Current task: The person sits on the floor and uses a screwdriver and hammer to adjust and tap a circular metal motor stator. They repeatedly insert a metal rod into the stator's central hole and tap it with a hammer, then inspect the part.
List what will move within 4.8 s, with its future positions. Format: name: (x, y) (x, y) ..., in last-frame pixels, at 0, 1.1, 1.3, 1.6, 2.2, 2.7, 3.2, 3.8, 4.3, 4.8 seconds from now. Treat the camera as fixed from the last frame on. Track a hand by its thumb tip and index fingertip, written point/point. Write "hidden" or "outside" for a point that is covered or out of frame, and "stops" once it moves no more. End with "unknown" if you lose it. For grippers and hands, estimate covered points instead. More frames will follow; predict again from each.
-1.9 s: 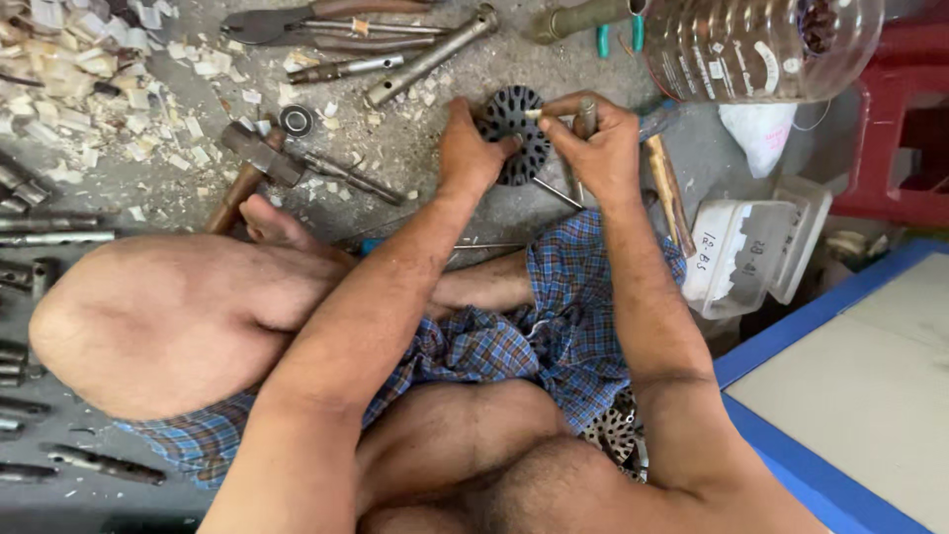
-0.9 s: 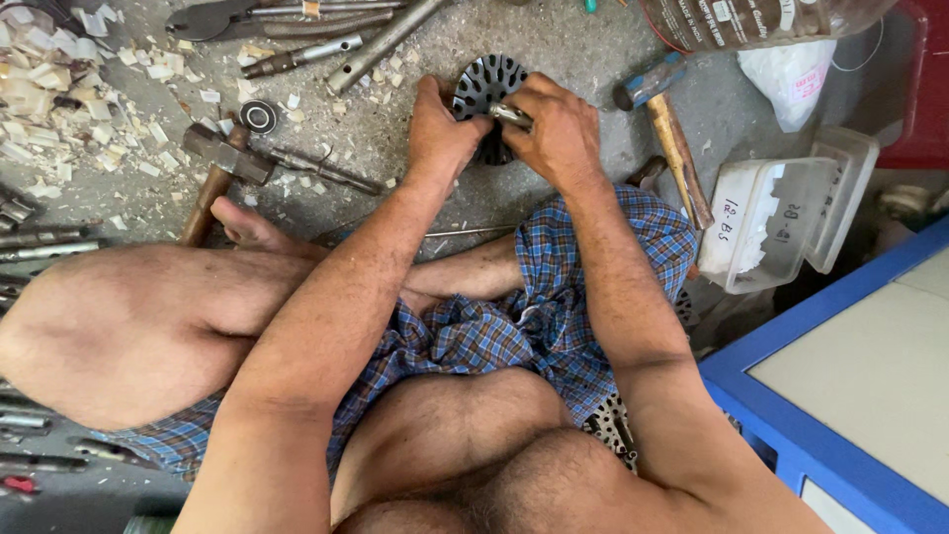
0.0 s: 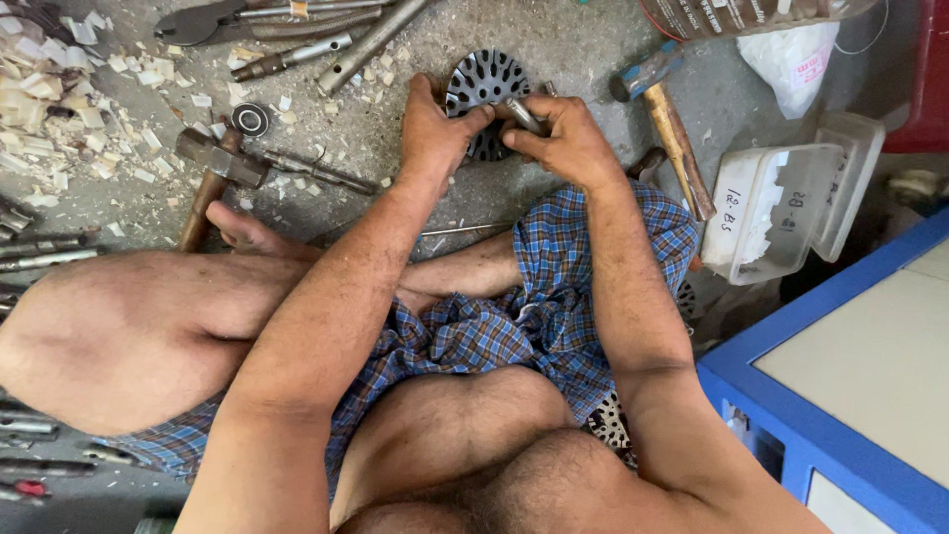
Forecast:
round slotted metal stator: (486, 101) (488, 107) (487, 108) (487, 108) (491, 111) (498, 115) (501, 113) stops
steel motor shaft: (523, 116) (547, 97) (548, 95) (535, 101) (532, 123) (544, 132) (543, 124) (542, 149) (523, 144) (533, 160)
left hand: (488, 109)/(448, 88) (488, 115)/(451, 92) (489, 115)/(447, 86) (489, 115)/(454, 95) (492, 120)/(454, 100) (501, 126)/(465, 102) (498, 134)/(473, 96) stops
right hand: (508, 139)/(504, 122) (562, 85)/(576, 63) (562, 86)/(575, 64) (530, 100)/(549, 82) (527, 131)/(538, 118) (535, 137)/(549, 124) (539, 129)/(549, 112) (535, 152)/(543, 133) (534, 162)/(527, 149) (526, 162)/(531, 141)

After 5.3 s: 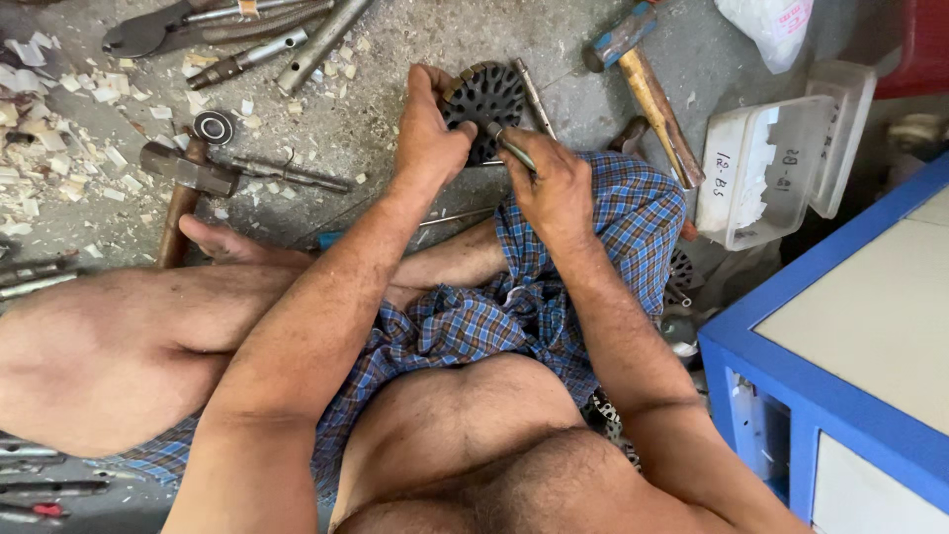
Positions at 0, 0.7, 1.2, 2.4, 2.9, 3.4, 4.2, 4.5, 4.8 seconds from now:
round slotted metal stator: (483, 107) (485, 103) (484, 98) (478, 3) outside outside outside stops
steel motor shaft: (512, 147) (507, 155) (500, 143) outside outside outside outside outside outside
left hand: (469, 129)/(447, 84) (468, 123)/(452, 85) (469, 121)/(453, 83) outside outside outside outside stops
right hand: (503, 154)/(509, 132) (499, 153)/(504, 135) (496, 140)/(501, 127) (518, 45)/outside (493, 38)/outside outside (589, 11)/outside stops

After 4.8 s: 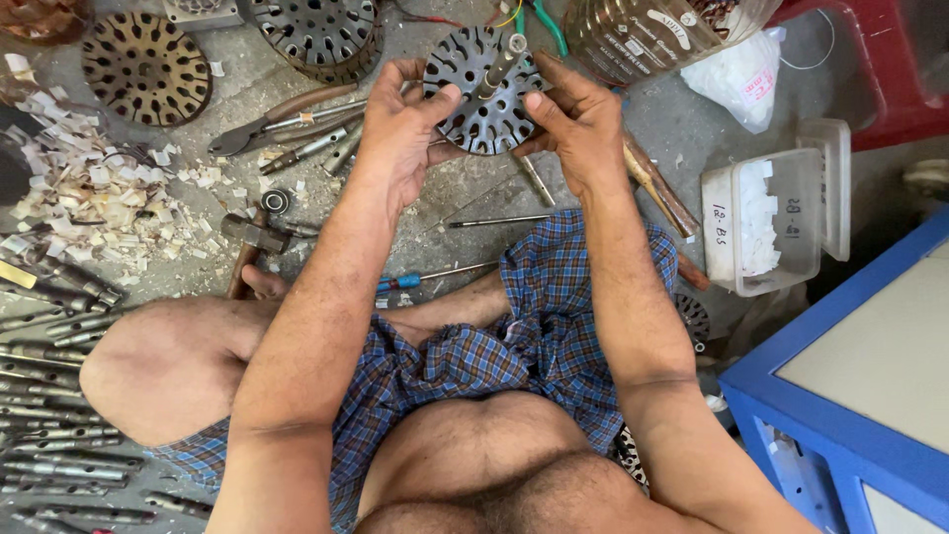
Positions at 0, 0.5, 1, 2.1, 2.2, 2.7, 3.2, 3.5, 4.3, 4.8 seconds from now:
round slotted metal stator: (482, 92) (481, 93) (490, 115) (495, 112) (497, 116) (496, 111) (488, 101) (490, 99) (479, 86) (478, 106)
steel motor shaft: (503, 65) (502, 76) (498, 55) (494, 52) (494, 55) (496, 54) (484, 50) (482, 49) (473, 31) (422, 82)
blue-headed hammer with wooden handle: (651, 178) (651, 178) (618, 140) (677, 88) (736, 93) (681, 94) (591, 68) (588, 71) (622, 73) (594, 150)
left hand: (453, 90)/(433, 71) (454, 93)/(425, 63) (516, 83)/(503, 40) (509, 74)/(492, 48) (508, 76)/(502, 38) (503, 78)/(489, 53) (502, 76)/(485, 50) (502, 73)/(474, 57) (490, 59)/(473, 33) (374, 52)/(396, 57)
right hand: (530, 97)/(535, 57) (525, 99)/(534, 56) (602, 159)/(616, 119) (644, 109)/(672, 37) (662, 98)/(702, 42) (625, 117)/(645, 57) (590, 109)/(601, 38) (592, 118)/(612, 40) (603, 114)/(628, 44) (581, 172)/(587, 124)

